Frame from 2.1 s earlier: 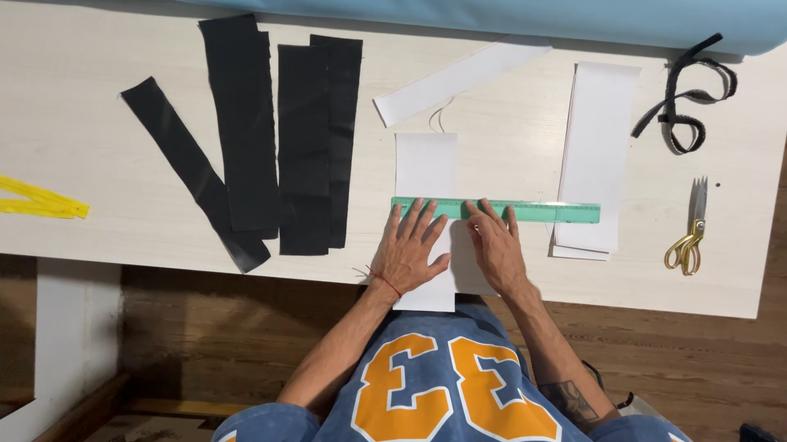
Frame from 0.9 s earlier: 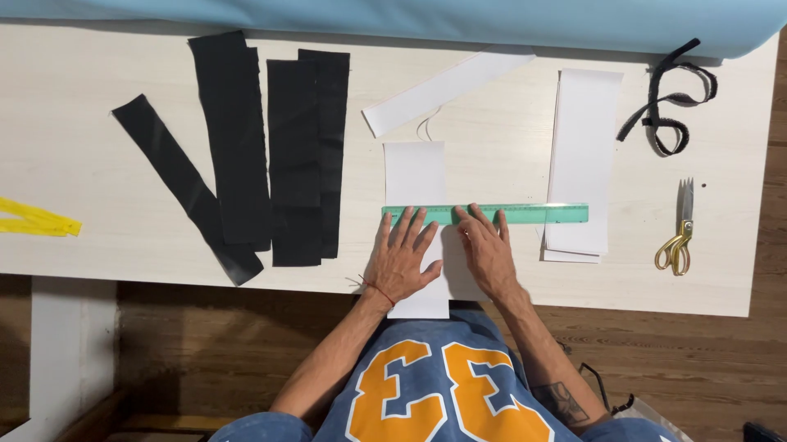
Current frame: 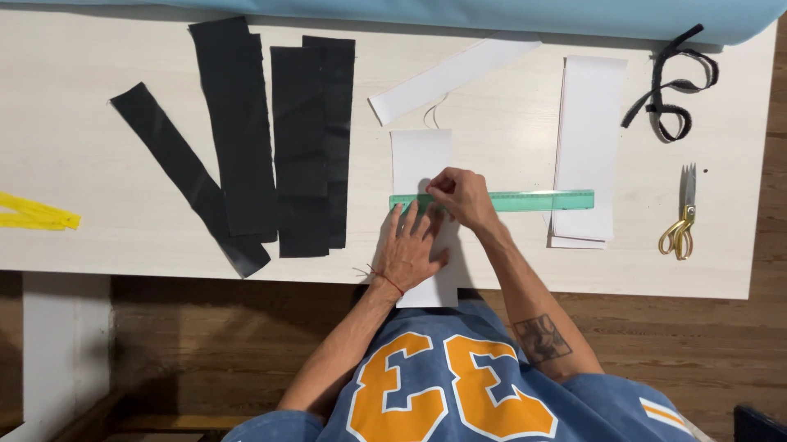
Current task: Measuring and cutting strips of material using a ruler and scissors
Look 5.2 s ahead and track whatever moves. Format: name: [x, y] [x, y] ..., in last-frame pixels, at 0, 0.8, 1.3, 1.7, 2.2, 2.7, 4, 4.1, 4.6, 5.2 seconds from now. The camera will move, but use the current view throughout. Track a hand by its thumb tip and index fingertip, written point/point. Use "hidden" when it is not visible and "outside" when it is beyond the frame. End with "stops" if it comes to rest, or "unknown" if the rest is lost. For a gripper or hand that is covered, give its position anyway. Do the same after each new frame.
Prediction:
wide white fabric strip: [424, 219] [424, 219] [424, 219] [424, 219] [421, 205] [420, 181] stops
left hand: [450, 252]/[436, 221] [450, 252]/[443, 212] [451, 253]/[444, 213] [450, 254]/[443, 217] [423, 236]/[405, 164] [421, 223]/[404, 141] [453, 237]/[443, 205] [452, 237]/[443, 205] [452, 238]/[443, 205] [439, 245]/[431, 223]
right hand: [428, 194]/[429, 188] [427, 194]/[429, 186] [429, 194]/[432, 186] [434, 177]/[441, 166] [464, 213]/[459, 209] [470, 224]/[464, 223] [467, 225]/[464, 221] [467, 224]/[463, 221] [467, 224]/[463, 221] [422, 193]/[428, 187]

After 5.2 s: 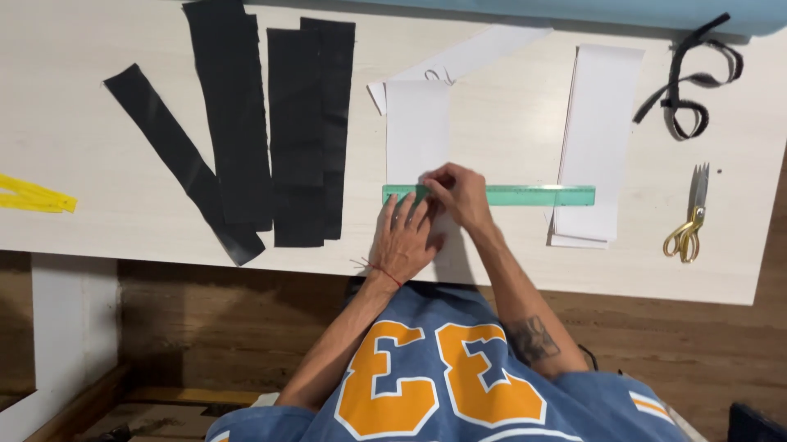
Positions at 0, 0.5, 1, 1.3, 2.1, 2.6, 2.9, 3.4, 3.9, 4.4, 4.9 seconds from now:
green plastic ruler: [489, 195] [488, 195] [488, 194] [487, 195] [489, 194] [488, 195] [487, 229] stops
left hand: [436, 237]/[429, 214] [450, 242]/[436, 206] [451, 242]/[438, 202] [451, 242]/[439, 202] [451, 242]/[439, 199] [406, 245]/[406, 166] [406, 241]/[408, 158] [439, 261]/[449, 224] [435, 280]/[439, 252] stops
right hand: [421, 184]/[427, 177] [422, 181]/[424, 177] [423, 180]/[425, 176] [422, 180]/[423, 176] [443, 155]/[452, 149] [455, 211]/[453, 210] [452, 248]/[447, 241] stops

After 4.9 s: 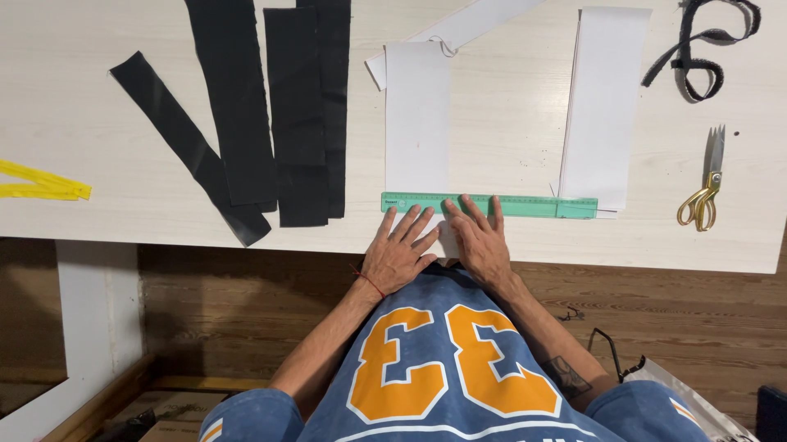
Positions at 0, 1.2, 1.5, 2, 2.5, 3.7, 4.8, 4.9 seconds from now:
wide white fabric strip: [418, 138] [418, 138] [418, 138] [418, 138] [418, 138] [421, 104] [422, 98] [422, 98]
left hand: [440, 256]/[439, 229] [438, 255]/[433, 236] [437, 256]/[439, 229] [437, 255]/[442, 229] [437, 255]/[442, 230] [411, 217]/[411, 133] [407, 208]/[412, 135] [407, 207]/[411, 134]
right hand: [452, 228]/[450, 222] [426, 189]/[427, 186] [418, 194]/[419, 185] [424, 189]/[421, 182] [422, 193]/[422, 187] [443, 221]/[442, 218] [443, 229]/[442, 226] [443, 230]/[442, 226]

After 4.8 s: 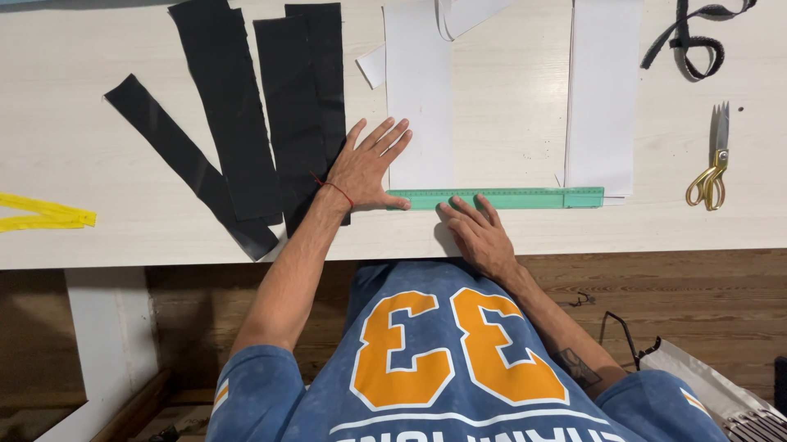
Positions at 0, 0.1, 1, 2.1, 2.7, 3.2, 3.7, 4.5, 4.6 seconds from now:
green plastic ruler: [494, 199] [495, 199] [495, 199] [497, 197] [491, 197] [489, 198] [489, 200] [485, 218] [484, 229]
left hand: [413, 209]/[411, 135] [412, 208]/[411, 135] [413, 209]/[412, 135] [412, 207]/[413, 132] [412, 206]/[412, 131] [412, 208]/[412, 133] [410, 208]/[412, 133] [414, 258]/[418, 245] [417, 264]/[418, 259]
right hand: [450, 228]/[449, 225] [450, 228]/[448, 224] [451, 228]/[449, 225] [427, 186]/[431, 183] [423, 184]/[426, 180] [424, 183]/[426, 178] [424, 186]/[424, 182] [479, 245]/[474, 239] [481, 236]/[478, 230]

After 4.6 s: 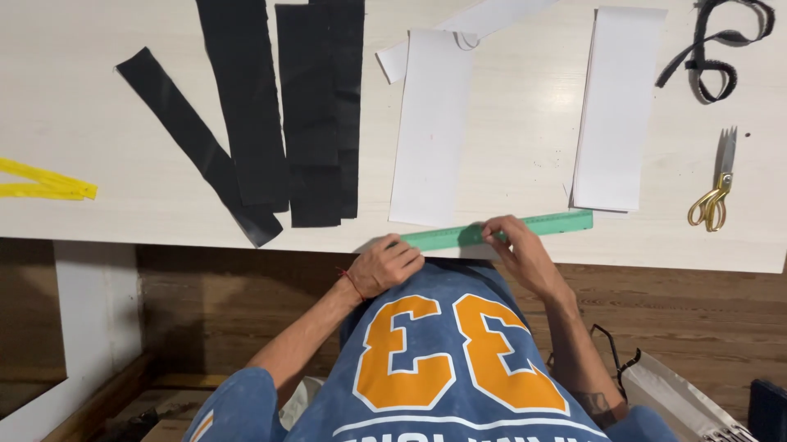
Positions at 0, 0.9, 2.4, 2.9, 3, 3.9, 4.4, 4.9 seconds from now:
green plastic ruler: [489, 232] [452, 125] [426, 155] stops
wide white fabric strip: [432, 126] [432, 126] [440, 154] stops
left hand: [420, 262]/[420, 258] [403, 217]/[406, 196] [436, 204]/[432, 134] stops
right hand: [486, 239]/[483, 233] [452, 162]/[449, 159] [456, 194]/[456, 193] [460, 200]/[458, 198] [463, 208]/[460, 206] [478, 215]/[476, 218] [484, 205]/[481, 203] [457, 157]/[461, 151]

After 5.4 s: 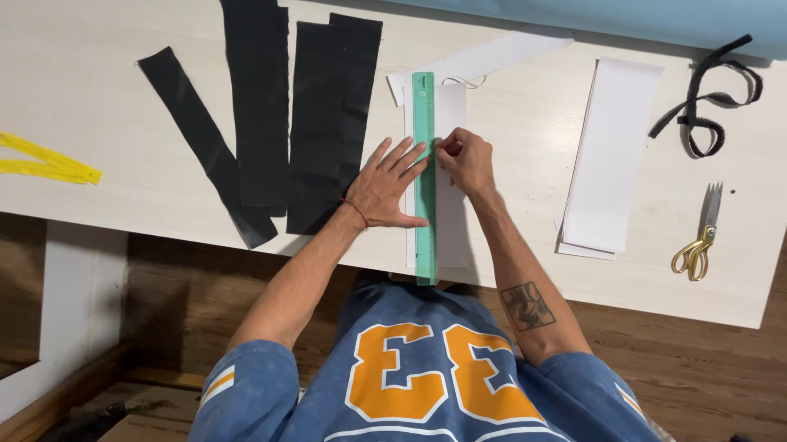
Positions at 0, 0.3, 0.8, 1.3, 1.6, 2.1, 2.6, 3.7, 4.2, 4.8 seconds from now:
green plastic ruler: [425, 178] [425, 177] [423, 176] [424, 177] [423, 178] [421, 177] [424, 176] [367, 176] stops
small red tailor's chalk: [438, 144] [439, 128] [442, 100] [436, 91] [435, 79] [435, 125] hidden hidden [553, 199] [553, 199]
left hand: [432, 227]/[429, 160] [432, 225]/[424, 165] [428, 223]/[429, 158] [429, 224]/[429, 160] [428, 224]/[429, 159] [428, 226]/[424, 162] [430, 224]/[429, 158] [391, 215]/[386, 169] [412, 271]/[415, 267] [424, 281]/[417, 267]
right hand: [441, 152]/[440, 149] [439, 129]/[441, 126] [442, 102]/[445, 95] [436, 97]/[438, 92] [437, 81]/[439, 78] [436, 128]/[438, 125] [436, 220]/[446, 223] [498, 264]/[495, 260] [598, 219]/[607, 211] [689, 271]/[707, 268]

